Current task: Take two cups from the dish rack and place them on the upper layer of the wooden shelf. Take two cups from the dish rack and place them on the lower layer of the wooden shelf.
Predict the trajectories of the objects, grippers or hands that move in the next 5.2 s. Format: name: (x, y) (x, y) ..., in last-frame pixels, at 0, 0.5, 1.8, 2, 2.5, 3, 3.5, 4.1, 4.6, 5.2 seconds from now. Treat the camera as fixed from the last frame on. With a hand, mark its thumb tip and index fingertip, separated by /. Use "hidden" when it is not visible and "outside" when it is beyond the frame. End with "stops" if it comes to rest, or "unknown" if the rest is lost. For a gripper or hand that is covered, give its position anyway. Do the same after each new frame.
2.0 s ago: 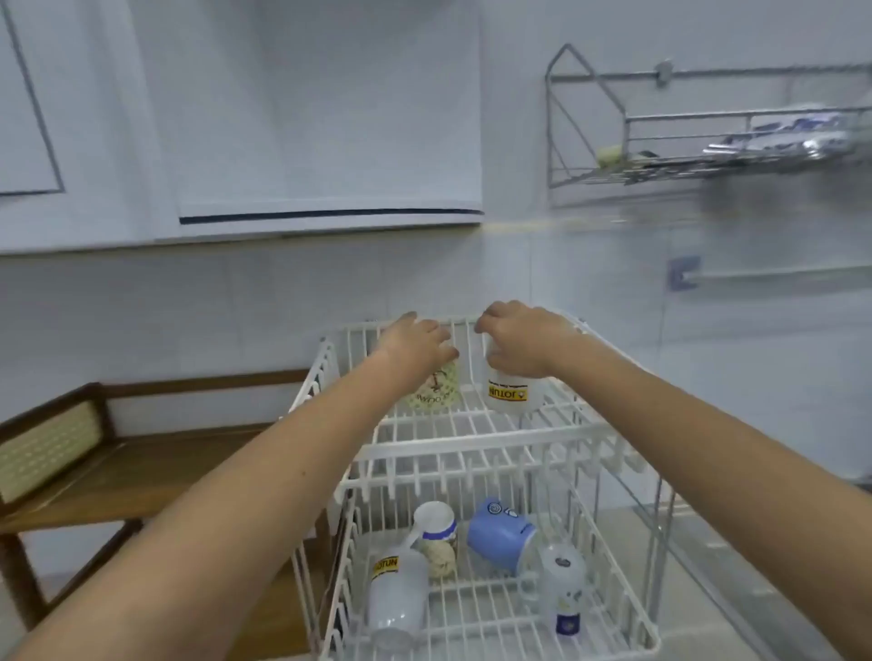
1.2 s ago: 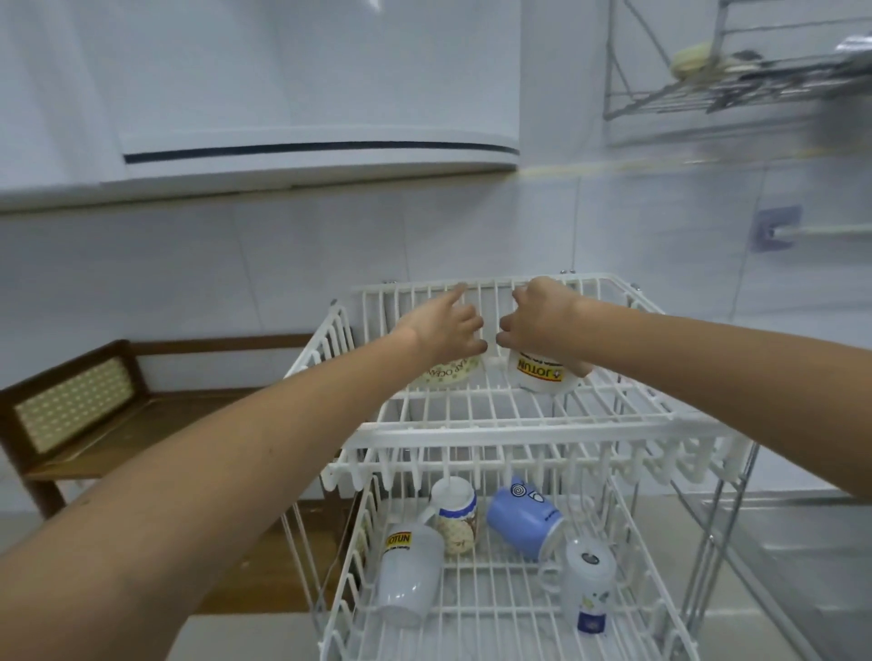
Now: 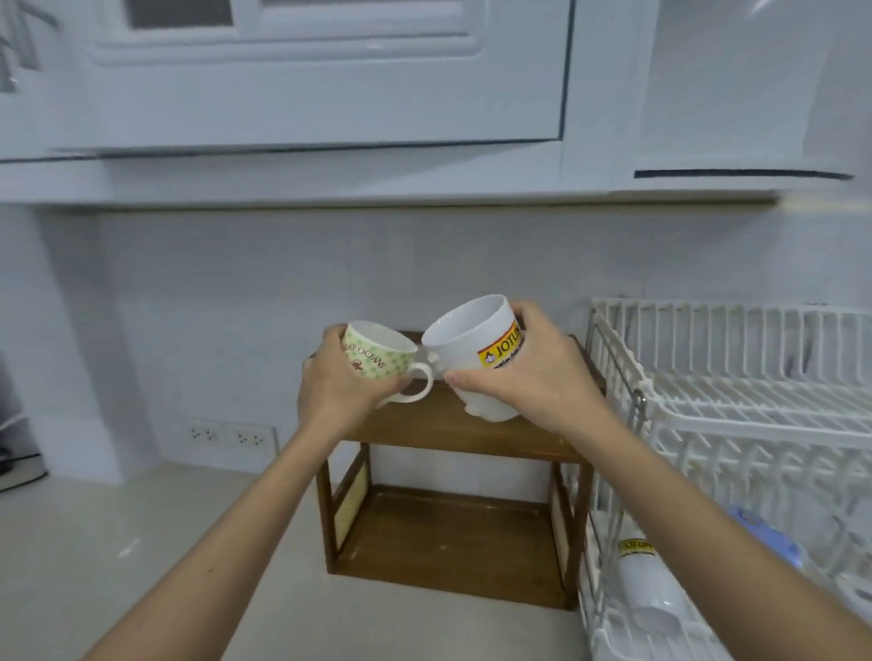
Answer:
green patterned anchor mug: (377, 356) (374, 369) (382, 375) stops
white Jotun mug: (481, 352) (452, 371) (456, 377) stops
white Jotun mug: (649, 582) (649, 582) (649, 582) (649, 582) (649, 582) (644, 560) (646, 569) outside (416, 617) (390, 535)
white mug with blue logo: (859, 624) (859, 624) (859, 624) (859, 624) (859, 624) (858, 637) (837, 629) outside outside (461, 536)
left hand: (418, 373)/(352, 329) (397, 379)/(343, 356) (401, 388)/(363, 364) (407, 417)/(375, 381) (653, 646)/(670, 611) (677, 568)/(607, 533) (691, 579)/(615, 555) outside/(665, 627) (444, 634)/(397, 575) (412, 545)/(369, 509)
right hand: (443, 376)/(486, 312) (420, 367)/(471, 356) (430, 399)/(486, 370) (453, 427)/(501, 390) (731, 635)/(735, 576) (854, 627)/(814, 569) outside/(839, 595) outside/(855, 574) outside/(561, 584) (444, 539)/(478, 492)

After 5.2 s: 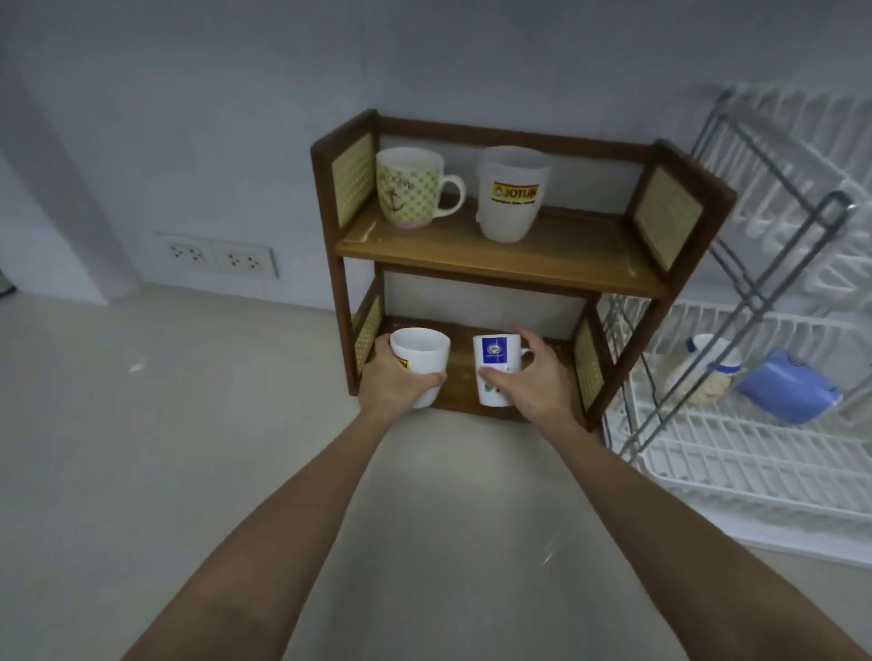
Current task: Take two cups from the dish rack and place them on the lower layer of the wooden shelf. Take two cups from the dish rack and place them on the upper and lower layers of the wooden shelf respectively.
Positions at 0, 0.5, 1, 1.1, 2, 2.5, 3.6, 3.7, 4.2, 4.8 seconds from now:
white Jotun mug: (420, 364) (411, 347) stops
white mug with blue logo: (497, 368) (475, 360) (475, 350) stops
cream Eiffel Tower mug: (704, 369) (704, 369) (704, 369) (704, 369) (704, 369) (704, 369) (817, 428) (836, 457) (636, 421) (498, 363)
blue cartoon face mug: (789, 387) (789, 387) (789, 387) (789, 387) (789, 387) (789, 387) outside outside outside (603, 208)
left hand: (445, 374)/(395, 338) (436, 360)/(387, 331) (435, 362)/(390, 324) (431, 362)/(388, 324) (703, 510)/(734, 469) (743, 407)/(758, 381) (852, 477)/(772, 385) (862, 522)/(795, 420) (677, 483)/(612, 384) (522, 395)/(482, 344)
right hand: (481, 370)/(518, 326) (458, 368)/(492, 344) (458, 365)/(491, 332) (456, 367)/(495, 327) (763, 502)/(783, 446) (807, 430)/(825, 377) outside outside outside (559, 223)/(648, 179)

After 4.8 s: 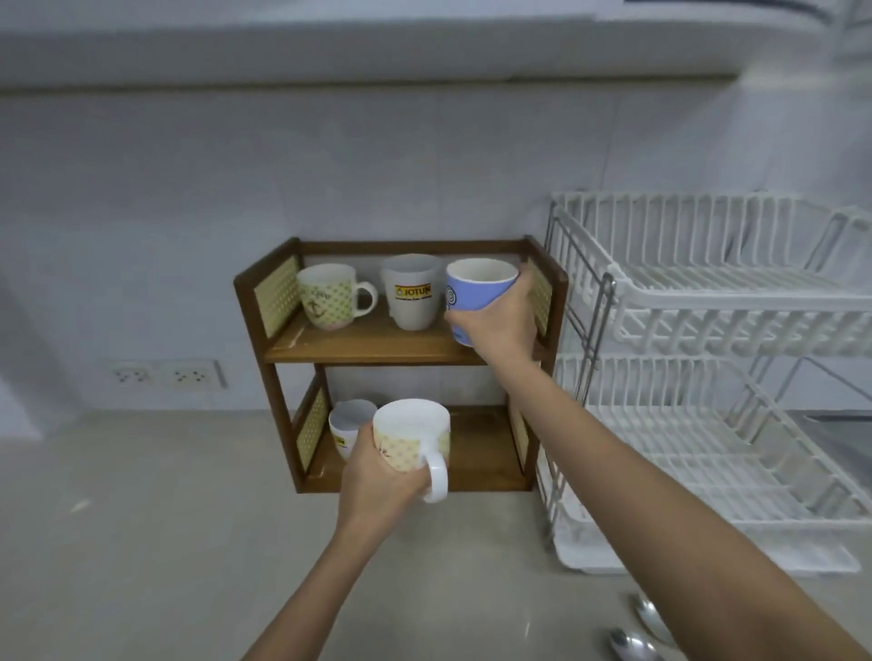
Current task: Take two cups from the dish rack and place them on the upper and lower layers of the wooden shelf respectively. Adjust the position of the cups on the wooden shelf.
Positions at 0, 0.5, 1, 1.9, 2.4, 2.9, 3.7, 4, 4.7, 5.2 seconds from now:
cream Eiffel Tower mug: (411, 436) (427, 415) (445, 396) (483, 423) (481, 421) (483, 429) stops
left hand: (437, 462)/(398, 421) (441, 440)/(408, 401) (460, 421)/(426, 380) (500, 437)/(463, 413) (490, 441)/(463, 423) (392, 397)/(397, 387) (347, 310)/(304, 277) (354, 313)/(309, 279) (348, 313)/(297, 289) (440, 365)/(418, 327)
right hand: (443, 313)/(505, 271) (451, 304)/(500, 272) (483, 462)/(506, 419) (457, 577)/(486, 524) (457, 580)/(486, 527) (439, 512)/(456, 473) (392, 308)/(432, 291) (390, 303)/(434, 285) (398, 301)/(437, 285) (449, 270)/(496, 264)

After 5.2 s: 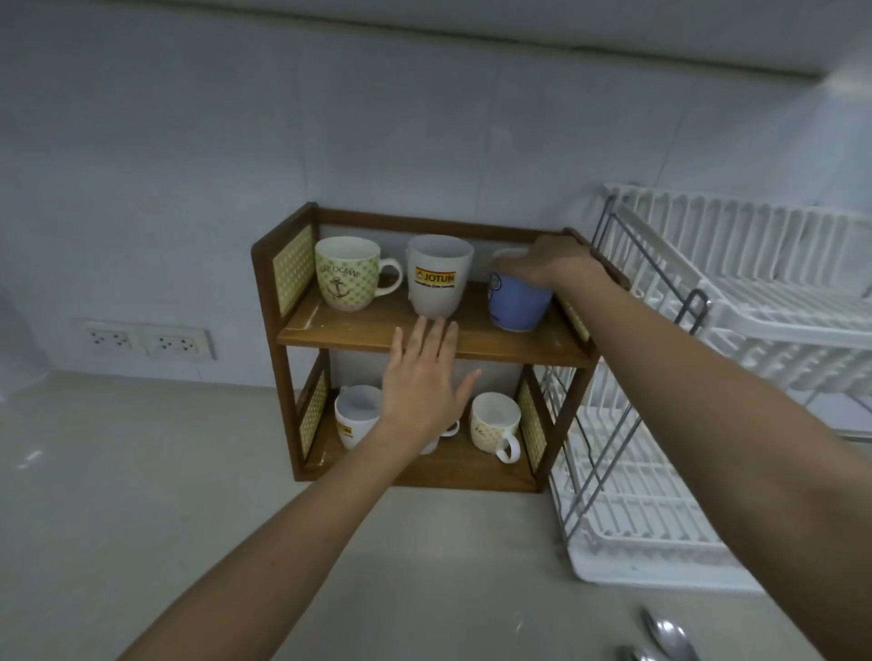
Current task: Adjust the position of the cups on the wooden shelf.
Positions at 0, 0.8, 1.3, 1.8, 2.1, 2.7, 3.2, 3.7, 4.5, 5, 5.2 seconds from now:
white mug with blue logo: (431, 435) (431, 435) (431, 435) (431, 435) (431, 435) (431, 435) (424, 421) stops
left hand: (476, 366)/(450, 320) (480, 376)/(452, 328) (480, 377)/(452, 327) (480, 377)/(453, 326) (463, 393)/(450, 336) (361, 433)/(343, 391) (379, 446)/(342, 414) (389, 438)/(337, 411) (382, 436)/(342, 414) (380, 450)/(339, 419) (414, 517)/(389, 483)
right hand: (489, 259)/(535, 256) (503, 281)/(543, 280) (517, 287)/(546, 268) (524, 286)/(539, 260) (514, 294)/(528, 260) (441, 415)/(443, 396) (421, 422)/(421, 377) (420, 425)/(416, 379) (421, 424)/(415, 379) (419, 424)/(415, 379) (426, 412)/(427, 367)

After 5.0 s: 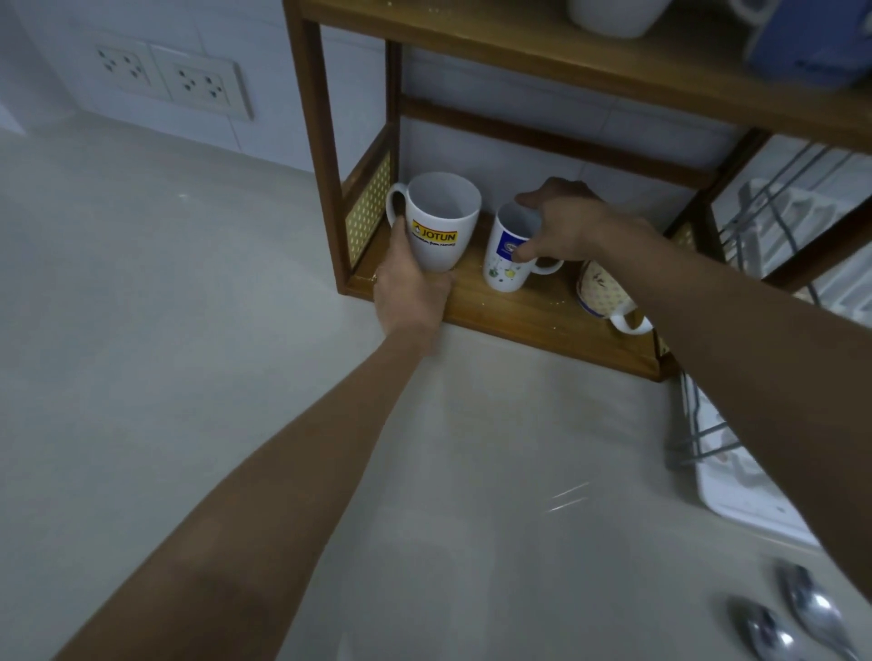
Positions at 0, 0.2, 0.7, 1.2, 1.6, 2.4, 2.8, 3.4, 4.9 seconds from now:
white Jotun mug: (441, 221) (441, 222) (441, 222) (441, 222) (441, 222) (441, 222) (429, 227) (421, 224) (429, 217)
cream Eiffel Tower mug: (605, 290) (605, 290) (613, 275) (604, 271) (606, 272) (600, 277) stops
left hand: (451, 277)/(402, 224) (482, 370)/(456, 321) (529, 426)/(493, 368) (529, 425)/(493, 367) (528, 425)/(494, 368) (460, 419)/(422, 359) (447, 409)/(413, 349) stops
right hand: (512, 253)/(518, 188) (530, 233)/(544, 167) (590, 266)/(642, 239) (612, 291)/(614, 219) (619, 292)/(610, 218) (484, 187)/(481, 137) (425, 237)/(401, 171) (390, 220)/(416, 166) (415, 219)/(420, 158)

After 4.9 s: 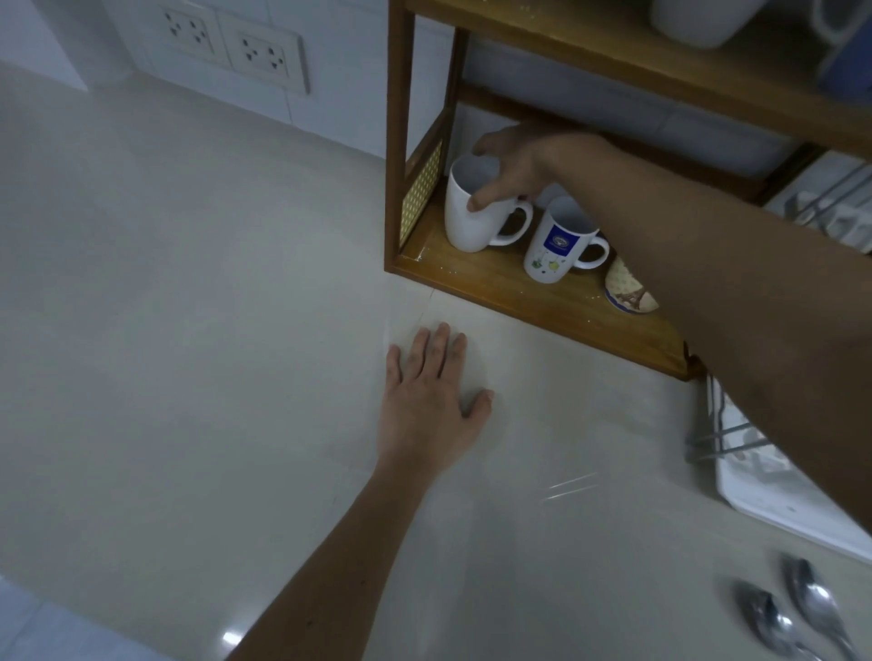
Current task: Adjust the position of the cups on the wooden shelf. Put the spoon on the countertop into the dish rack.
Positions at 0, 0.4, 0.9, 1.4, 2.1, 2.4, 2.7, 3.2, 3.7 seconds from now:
metal spoon: (782, 630) (782, 630) (782, 630) (782, 630) (757, 652) (720, 604) outside outside (780, 393)
metal spoon: (824, 612) (824, 612) (824, 612) (824, 612) outside outside outside outside (858, 411)
left hand: (484, 386)/(455, 328) (483, 386)/(454, 328) (500, 419)/(476, 362) outside/(770, 644) outside outside/(727, 653) outside outside (843, 410)/(803, 389)
right hand: (468, 205)/(475, 144) (466, 215)/(480, 147) (610, 516)/(622, 461) outside/(865, 642) outside outside outside outside outside

